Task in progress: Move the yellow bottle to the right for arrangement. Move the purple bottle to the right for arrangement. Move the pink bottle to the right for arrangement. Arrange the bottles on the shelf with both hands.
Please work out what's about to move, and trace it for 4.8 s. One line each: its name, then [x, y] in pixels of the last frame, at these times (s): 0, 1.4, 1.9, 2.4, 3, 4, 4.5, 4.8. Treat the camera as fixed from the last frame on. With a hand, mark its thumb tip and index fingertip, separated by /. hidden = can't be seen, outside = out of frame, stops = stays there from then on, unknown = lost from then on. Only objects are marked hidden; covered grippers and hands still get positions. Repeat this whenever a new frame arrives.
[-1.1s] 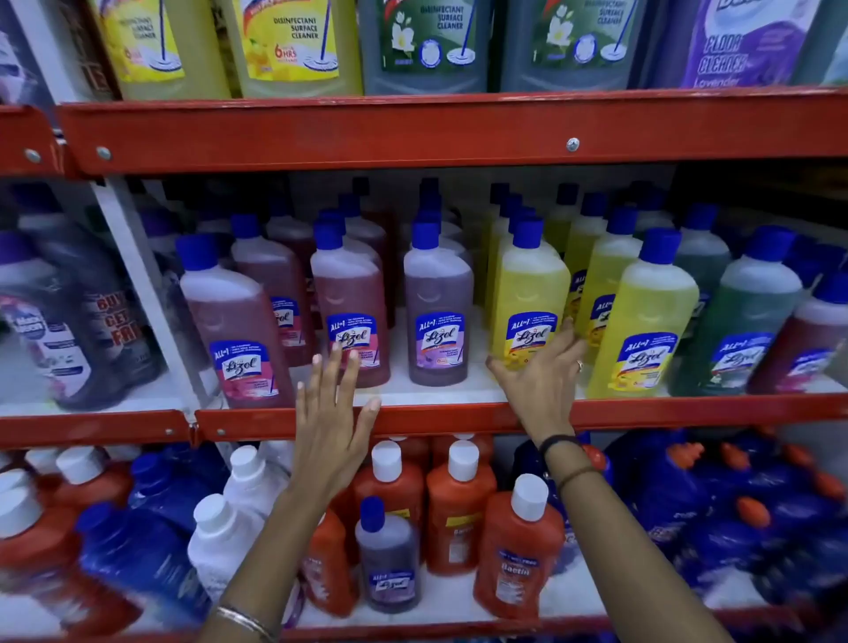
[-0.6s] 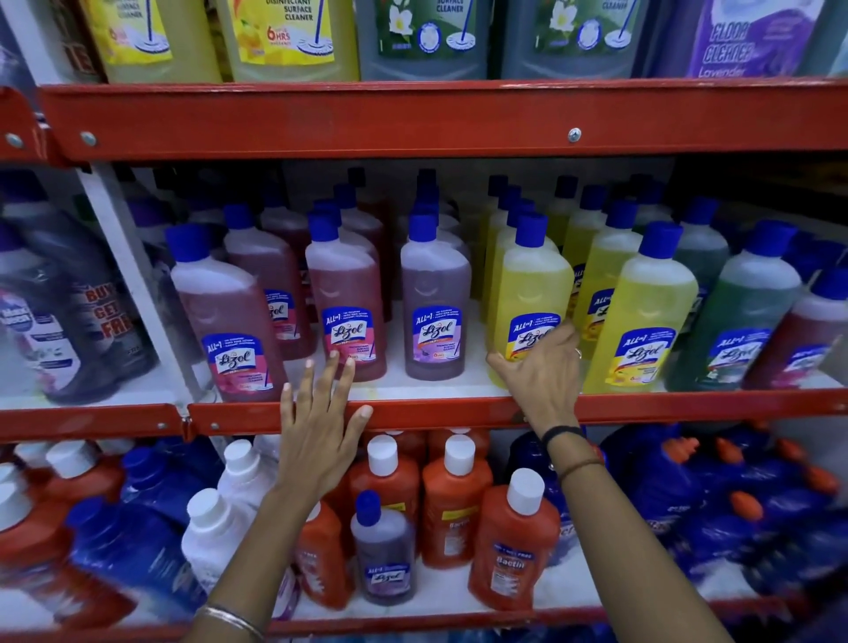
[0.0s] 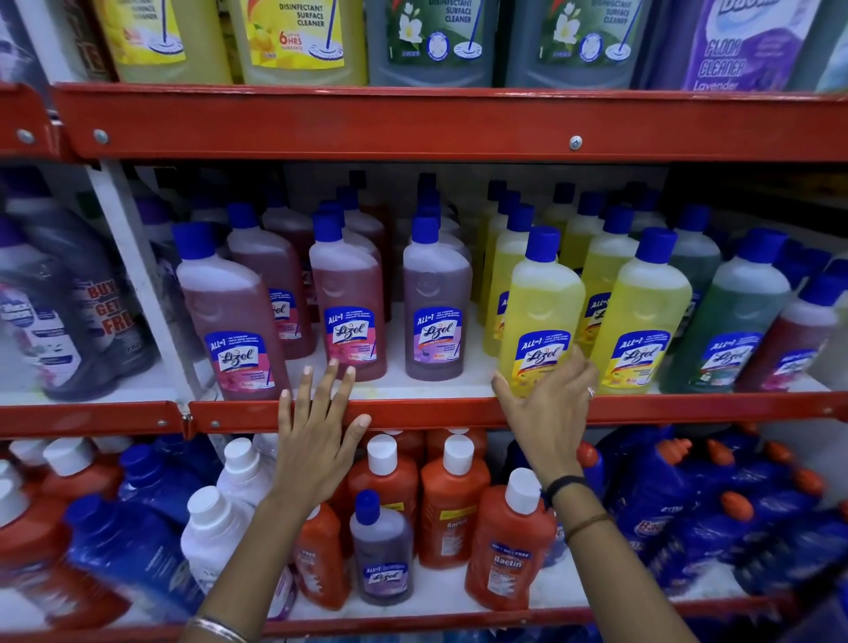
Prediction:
pink Lizol bottle: [348, 301] [348, 301] [336, 292] [348, 302] [336, 316] stops
left hand: [364, 412]/[347, 369] [355, 424]/[336, 375] [303, 445]/[286, 396] [311, 443]/[293, 393] [335, 428]/[296, 371] [366, 382]/[366, 347] [396, 363]/[408, 332] [412, 365]/[410, 338]
right hand: [497, 372]/[572, 348] [402, 365]/[480, 340] [297, 348]/[377, 314] [312, 360]/[390, 321] [323, 372]/[376, 339] [467, 367]/[468, 338] [496, 359]/[474, 341] [534, 364]/[494, 351]

